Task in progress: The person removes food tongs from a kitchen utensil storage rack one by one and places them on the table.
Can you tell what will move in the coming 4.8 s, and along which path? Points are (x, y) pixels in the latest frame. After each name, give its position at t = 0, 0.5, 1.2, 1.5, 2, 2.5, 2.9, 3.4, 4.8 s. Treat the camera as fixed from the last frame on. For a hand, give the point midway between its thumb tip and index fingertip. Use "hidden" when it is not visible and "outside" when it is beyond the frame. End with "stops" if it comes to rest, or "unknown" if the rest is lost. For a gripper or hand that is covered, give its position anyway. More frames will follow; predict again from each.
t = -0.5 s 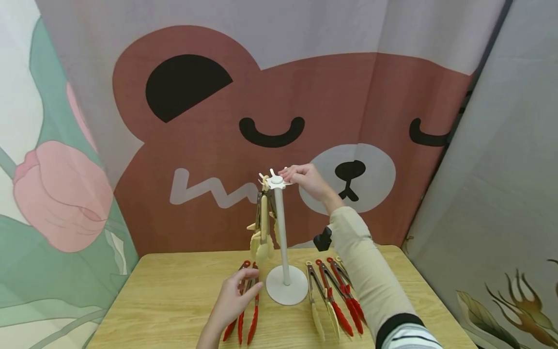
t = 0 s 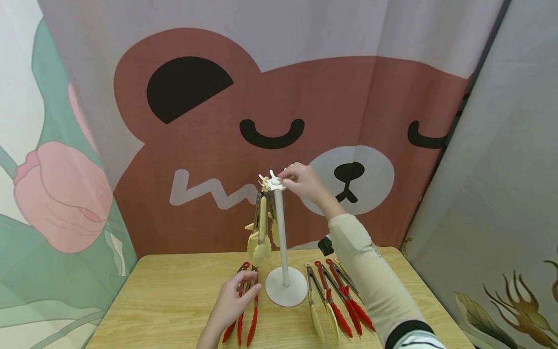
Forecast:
left hand: (263, 281) (265, 281) (264, 280) (266, 280) (268, 274) (259, 254) (259, 248) (263, 239) (266, 247)
right hand: (281, 179) (267, 184) (273, 185) stops

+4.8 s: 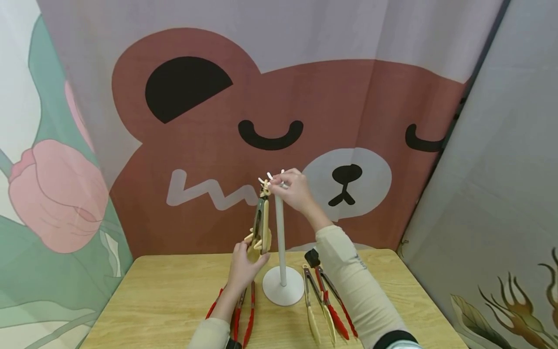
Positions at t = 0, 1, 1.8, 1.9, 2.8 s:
cream-tipped steel tongs: (261, 225) (255, 228) (251, 227) (249, 227) (243, 235)
left hand: (263, 249) (252, 253) (249, 251) (249, 249) (244, 258)

